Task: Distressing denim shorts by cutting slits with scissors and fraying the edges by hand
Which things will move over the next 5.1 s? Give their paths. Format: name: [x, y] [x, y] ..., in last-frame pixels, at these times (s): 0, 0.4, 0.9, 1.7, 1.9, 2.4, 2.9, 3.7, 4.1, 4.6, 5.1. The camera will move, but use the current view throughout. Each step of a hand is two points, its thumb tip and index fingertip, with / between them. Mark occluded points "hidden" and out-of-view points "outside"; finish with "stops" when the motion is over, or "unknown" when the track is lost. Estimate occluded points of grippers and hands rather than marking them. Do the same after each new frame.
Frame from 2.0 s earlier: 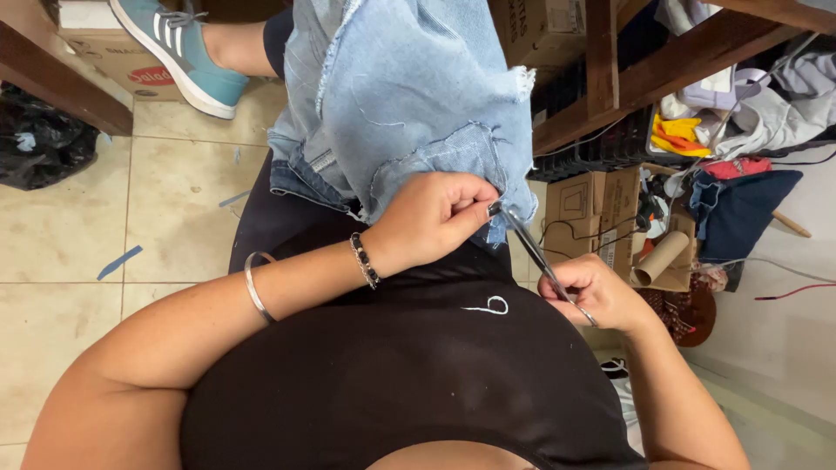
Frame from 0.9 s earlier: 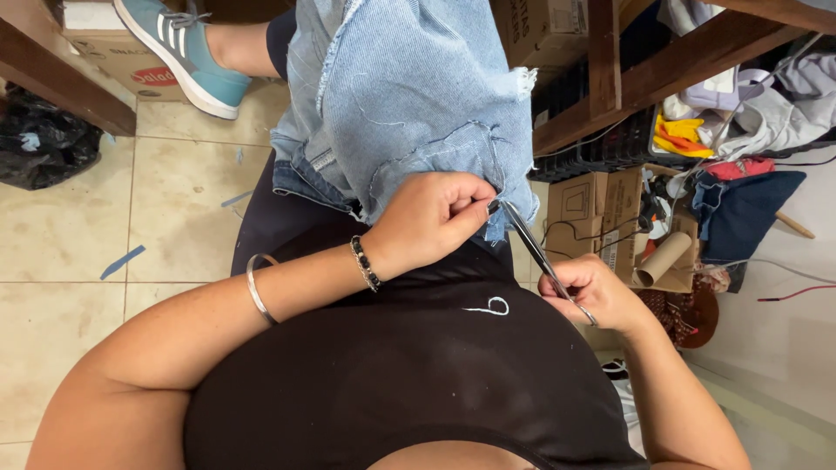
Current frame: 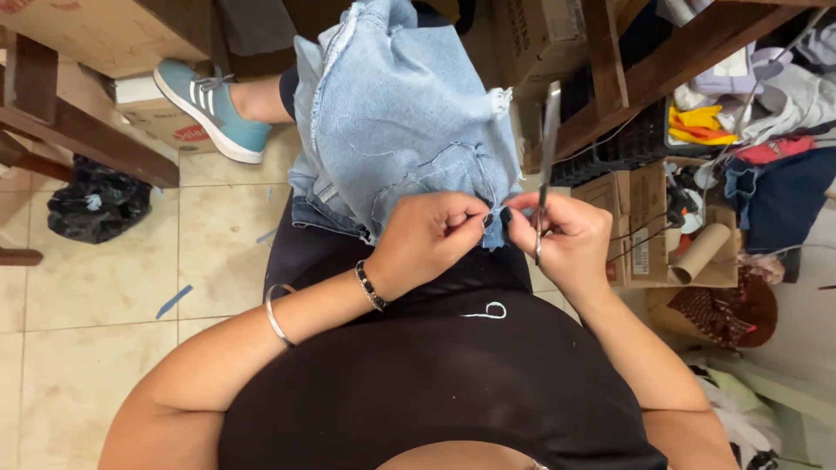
metal scissors: [546, 176] [563, 186] [572, 179] [588, 167] [590, 167] [567, 186] [585, 244] [552, 270] [546, 267] [542, 175] [537, 171]
left hand: [483, 218]/[486, 217] [494, 221]/[494, 219] [492, 221]/[499, 220] [480, 237]/[493, 211] [478, 234]/[490, 206] [505, 222]/[503, 219] [489, 217]/[499, 215] [491, 212]/[499, 211] [489, 212]/[497, 208] [487, 219]/[492, 217] [487, 222]/[491, 217]
right hand: [507, 212]/[514, 201] [517, 223]/[522, 213] [526, 218]/[530, 208] [543, 215]/[545, 213] [546, 215]/[547, 212] [519, 241]/[526, 229] [560, 307]/[564, 290] [543, 315]/[559, 313] [534, 309]/[551, 309] [507, 214]/[514, 200] [507, 216]/[515, 192]

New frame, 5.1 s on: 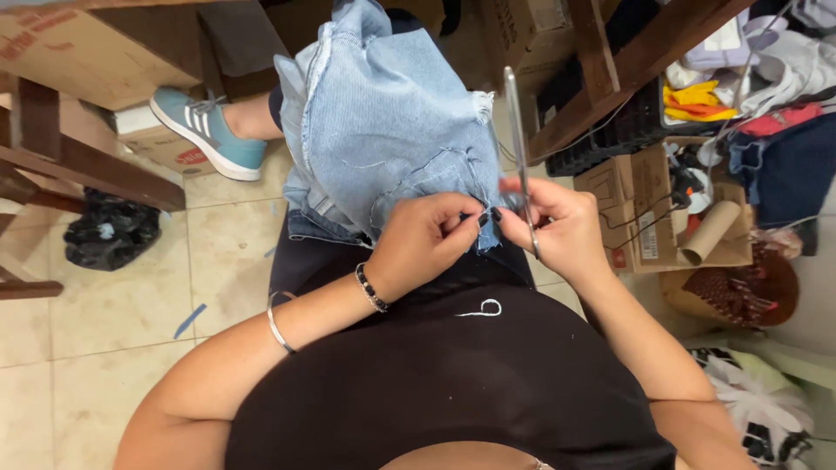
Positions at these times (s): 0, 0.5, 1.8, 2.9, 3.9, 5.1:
light blue denim shorts: [392, 131] [394, 135] [388, 137] [376, 146] stops
metal scissors: [522, 164] [524, 177] [573, 239] [556, 257] [558, 253] [556, 250]
right hand: [497, 212]/[502, 188] [503, 204]/[502, 201] [555, 287]/[566, 278] [553, 300]/[573, 302] [547, 295]/[571, 298] [550, 273]/[572, 281]

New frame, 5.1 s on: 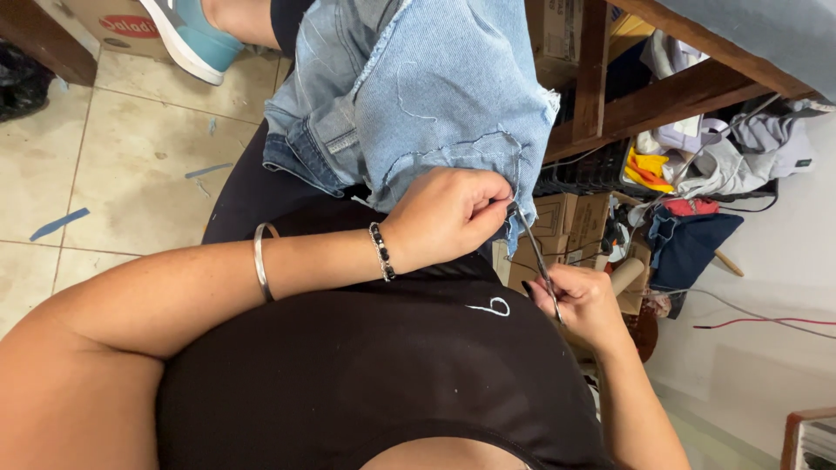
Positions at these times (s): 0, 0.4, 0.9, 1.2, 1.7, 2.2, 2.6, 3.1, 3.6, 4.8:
metal scissors: [541, 264] [542, 271] [543, 265] [539, 267] [539, 265] [534, 260] [577, 245] [557, 166] [564, 172] [568, 170]
left hand: [505, 204]/[495, 215] [506, 207]/[495, 218] [503, 206]/[490, 216] [503, 207]/[490, 217] [499, 205]/[486, 216] [501, 204]/[488, 213] [506, 205]/[498, 209] [503, 216]/[496, 215] [521, 214]/[499, 217] [512, 205]/[506, 204]
right hand: [529, 284]/[546, 297] [520, 310]/[536, 308] [528, 290]/[546, 301] [516, 307]/[538, 308] [522, 304]/[542, 308] [521, 295]/[542, 302] [533, 283]/[540, 279] [517, 208]/[543, 235] [524, 203]/[528, 187] [523, 205]/[523, 189]

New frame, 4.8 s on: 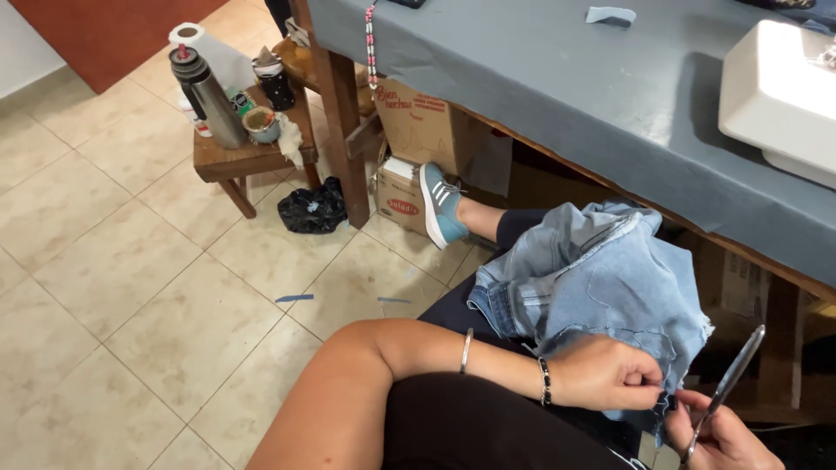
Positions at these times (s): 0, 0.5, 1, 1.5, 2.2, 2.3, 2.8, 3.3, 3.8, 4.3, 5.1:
metal scissors: [721, 392] [728, 399] [749, 409] outside outside outside outside outside outside outside [695, 389]
left hand: [657, 393]/[650, 394] [659, 397]/[648, 401] [653, 395]/[656, 387] [647, 397]/[648, 396] [645, 395]/[645, 395] [644, 392]/[645, 393] [639, 391]/[644, 392] [638, 393]/[640, 393] [634, 394]/[639, 392] [631, 391]/[635, 390] [635, 393]/[631, 391]
right hand: [669, 408]/[672, 395] [676, 406]/[677, 399] [687, 433]/[694, 434] outside outside outside outside outside outside outside [656, 401]/[665, 400]

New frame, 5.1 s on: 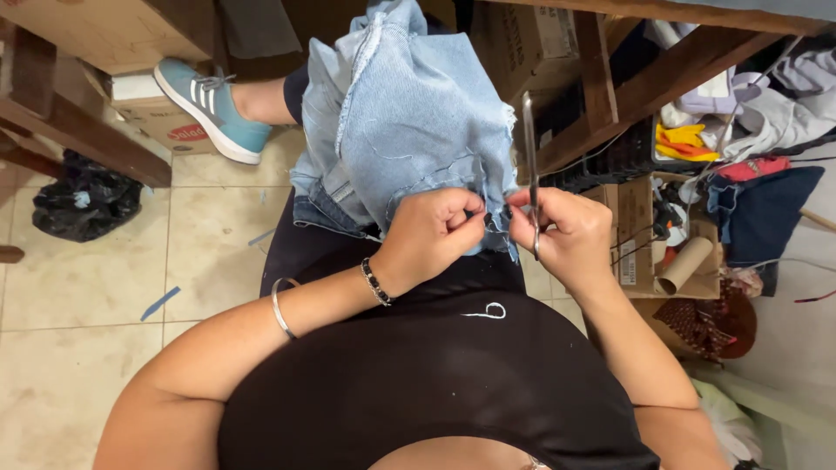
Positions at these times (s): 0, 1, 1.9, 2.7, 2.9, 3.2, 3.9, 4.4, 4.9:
light blue denim shorts: [408, 131] [426, 127] [443, 144] [389, 137] [387, 140] [383, 143] [378, 148] stops
metal scissors: [533, 176] [543, 200] [580, 180] [518, 113] [530, 118] [527, 144] [555, 243] [548, 233] [578, 219]
left hand: [484, 217]/[481, 216] [493, 188]/[517, 147] [443, 144]/[438, 130] [459, 195]/[453, 185] [458, 188]/[457, 185] [466, 189]/[462, 200] [471, 185]/[470, 189] [467, 188]/[475, 188] [468, 191]/[472, 192]
right hand: [506, 208]/[513, 204] [516, 229]/[528, 220] [547, 222]/[551, 211] [496, 170]/[503, 151] [499, 182]/[504, 172] [489, 208]/[496, 200] [585, 324]/[560, 287] [563, 311]/[561, 283] [559, 304]/[560, 276]

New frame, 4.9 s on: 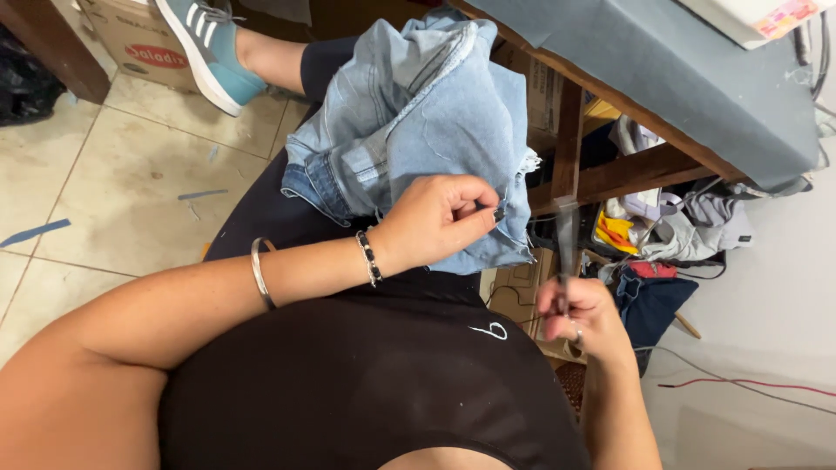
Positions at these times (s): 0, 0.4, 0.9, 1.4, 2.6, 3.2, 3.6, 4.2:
light blue denim shorts: [421, 144] [422, 143] [436, 144] [495, 215] [440, 164] stops
metal scissors: [566, 268] [564, 160] [566, 152] [583, 290] [585, 221] [549, 319] [545, 315] [549, 313]
left hand: [493, 213]/[495, 215] [495, 220]/[484, 226] [431, 153]/[377, 72] [635, 157]/[641, 93] [516, 252]/[505, 260] stops
right hand: [532, 339]/[534, 314] [510, 203]/[520, 194] [513, 195]/[516, 188] [574, 281]/[583, 271] [520, 249]/[526, 246] [566, 383]/[551, 362] [549, 385]/[549, 359] [553, 382]/[556, 358]

